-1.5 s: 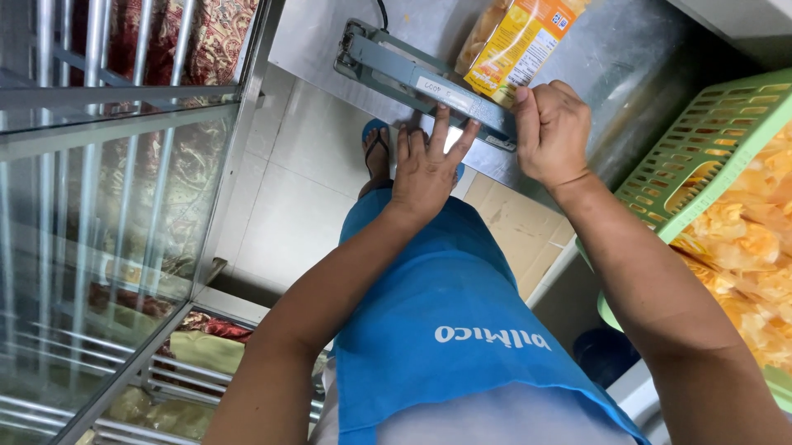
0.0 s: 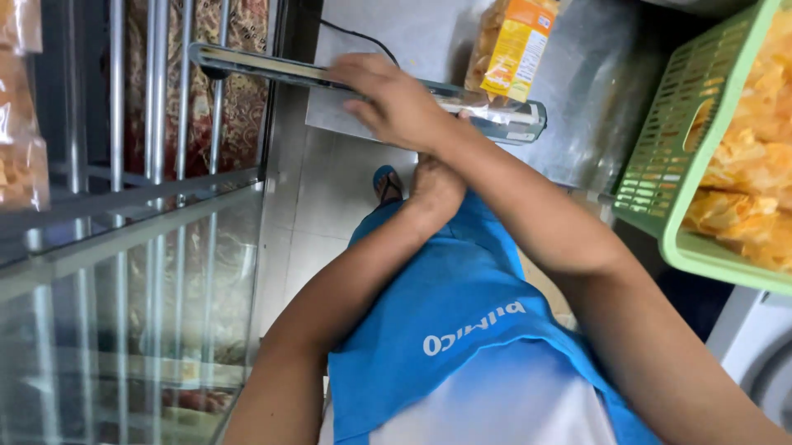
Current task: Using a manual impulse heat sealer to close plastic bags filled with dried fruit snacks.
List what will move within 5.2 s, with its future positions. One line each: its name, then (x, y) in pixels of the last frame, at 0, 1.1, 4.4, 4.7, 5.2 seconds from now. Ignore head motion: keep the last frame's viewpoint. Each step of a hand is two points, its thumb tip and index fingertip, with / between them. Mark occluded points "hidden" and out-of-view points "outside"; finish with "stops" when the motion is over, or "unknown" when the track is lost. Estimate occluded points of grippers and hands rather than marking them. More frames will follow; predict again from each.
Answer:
impulse heat sealer lever arm: (309, 73) (287, 73) stops
left hand: (458, 176)/(474, 150) (532, 59)/(476, 12) outside (387, 11)/(385, 33) (565, 129)/(571, 111)
right hand: (350, 104)/(337, 73) (517, 122)/(513, 110) (567, 160)/(564, 153) (634, 177)/(629, 168) outside

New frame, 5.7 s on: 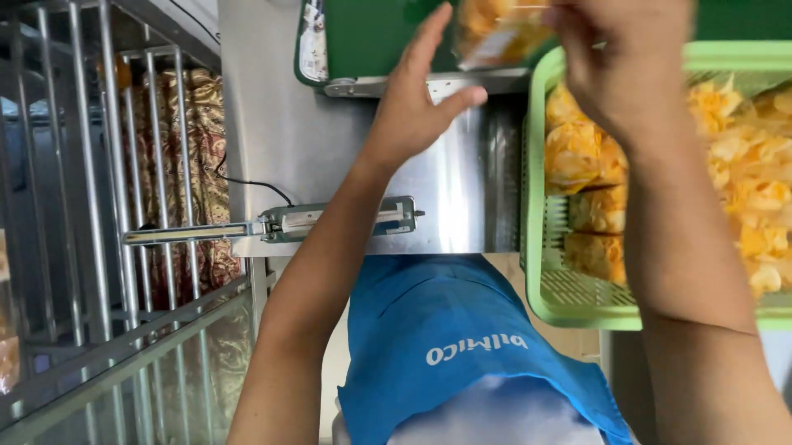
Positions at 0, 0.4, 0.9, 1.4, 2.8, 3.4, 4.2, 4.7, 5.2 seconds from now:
clear bag of chips with yellow label: (501, 27) outside outside outside (377, 11) (369, 8) outside stops
left hand: (478, 96)/(444, 14) (421, 43)/outside (408, 28)/outside (418, 40)/outside (403, 75)/outside (393, 70)/outside outside outside outside
right hand: (560, 10)/(561, 24) outside (430, 41)/outside (373, 30)/outside outside outside outside outside outside

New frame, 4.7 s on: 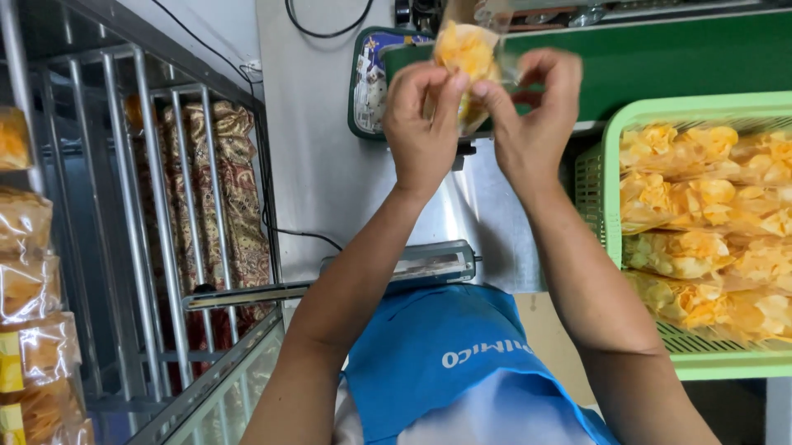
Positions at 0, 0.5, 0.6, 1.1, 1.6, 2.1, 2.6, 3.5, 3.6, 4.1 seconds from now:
clear bag of chips with yellow label: (469, 68) (470, 65) (470, 61) (467, 67) (460, 70) (457, 77) (459, 82) (462, 99) (460, 99) (474, 103)
left hand: (459, 80)/(451, 80) (466, 60)/(461, 51) (463, 57)/(459, 46) (455, 45)/(452, 42) (455, 84)/(449, 77) (455, 115)/(441, 103) (456, 109)/(456, 97) (449, 102)/(433, 83) (440, 75)/(433, 64) (474, 69)/(467, 53)
right hand: (483, 77)/(510, 77) (499, 59)/(499, 53) (485, 58)/(508, 65) (487, 47)/(506, 62) (481, 96)/(505, 90) (471, 113)/(484, 101) (467, 111)/(474, 106) (485, 99)/(488, 91) (485, 102)/(488, 88) (486, 82)/(496, 75)

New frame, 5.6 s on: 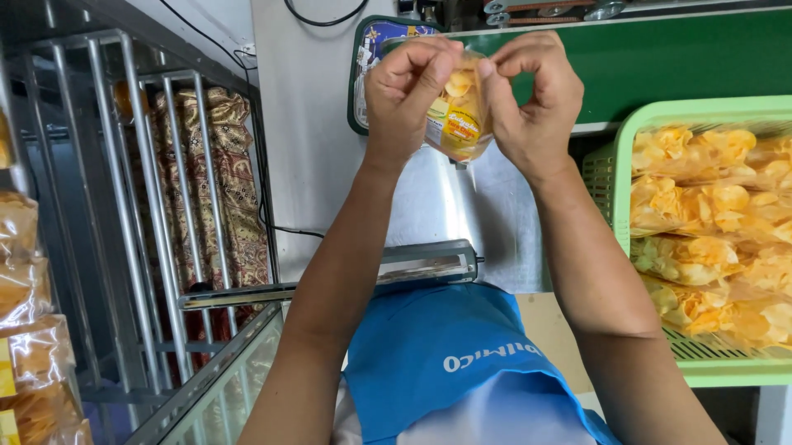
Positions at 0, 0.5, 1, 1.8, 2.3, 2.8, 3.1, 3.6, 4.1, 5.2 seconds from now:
clear bag of chips with yellow label: (460, 108) (477, 112) (494, 102) (494, 109) (497, 111) (496, 109) (497, 108) (503, 97) (505, 86) (501, 98)
left hand: (446, 61)/(449, 73) (474, 80)/(472, 73) (489, 86)/(482, 79) (494, 90)/(485, 91) (498, 77)/(487, 77) (501, 75)/(494, 49) (469, 75)/(494, 32) (492, 48)/(480, 28) (494, 50)/(487, 29) (495, 55)/(494, 57)
right hand: (486, 61)/(501, 82) (488, 86)/(489, 81) (498, 114)/(520, 102) (517, 91)/(521, 90) (525, 75)/(564, 43) (533, 78)/(554, 48) (531, 71)/(551, 42) (535, 54)/(564, 24) (537, 51)/(559, 18) (550, 59)/(559, 18)

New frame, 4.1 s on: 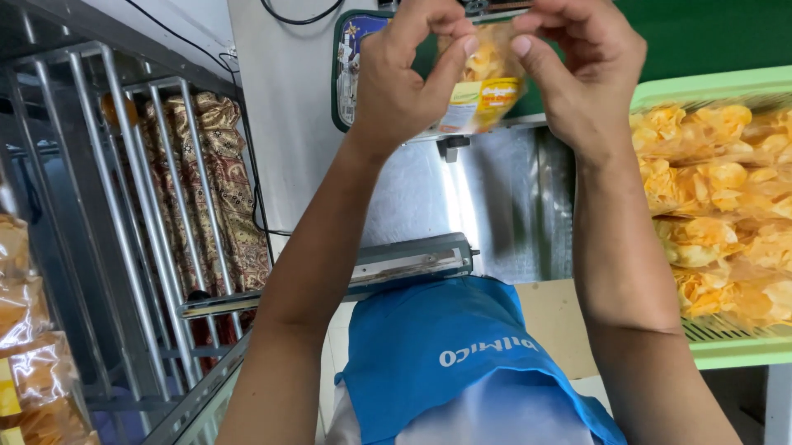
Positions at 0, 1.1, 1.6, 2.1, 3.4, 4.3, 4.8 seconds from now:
clear bag of chips with yellow label: (483, 79) (480, 92) (440, 92) (449, 92) (458, 86) (456, 85) (466, 97)
left hand: (467, 43)/(457, 22) (470, 48)/(469, 50) (429, 32)/(432, 34) (430, 25)/(432, 30) (459, 77)/(444, 64) (455, 82)/(445, 88) (462, 87)/(458, 91)
right hand: (515, 41)/(533, 6) (528, 49)/(535, 5) (469, 31)/(479, 38) (493, 30)/(486, 33) (483, 87)/(503, 78) (481, 90)/(494, 87) (490, 93)/(498, 89)

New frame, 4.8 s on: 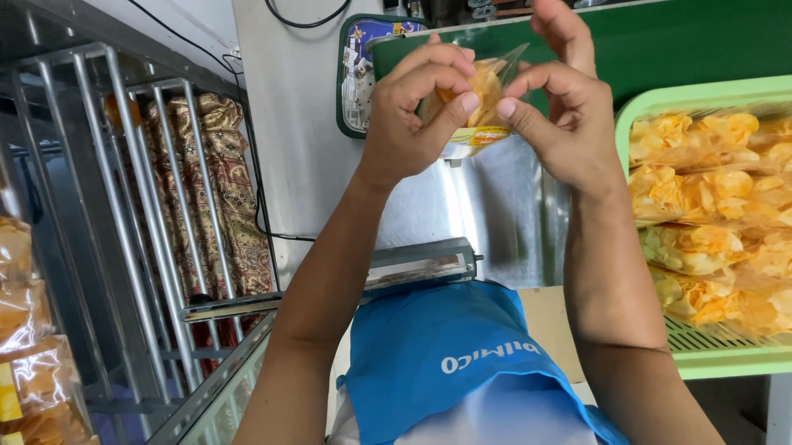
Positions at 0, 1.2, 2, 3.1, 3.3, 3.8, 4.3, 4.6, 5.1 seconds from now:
clear bag of chips with yellow label: (476, 105) (484, 106) (490, 124) (404, 227) (397, 236) (409, 247) (412, 251) (413, 247) (417, 256)
left hand: (473, 95)/(469, 99) (484, 72)/(487, 67) (485, 85)/(486, 78) (387, 241)/(392, 245) (382, 266)/(386, 266) (397, 275)/(407, 274) (394, 274)/(405, 274) (394, 272)/(404, 272) (391, 286)/(405, 289)
right hand: (501, 100)/(508, 96) (515, 65)/(521, 59) (528, 80)/(526, 76) (427, 237)/(427, 243) (421, 258)/(412, 259) (436, 277)/(427, 276) (431, 277)/(426, 273) (431, 276)/(426, 274) (431, 287)/(429, 285)

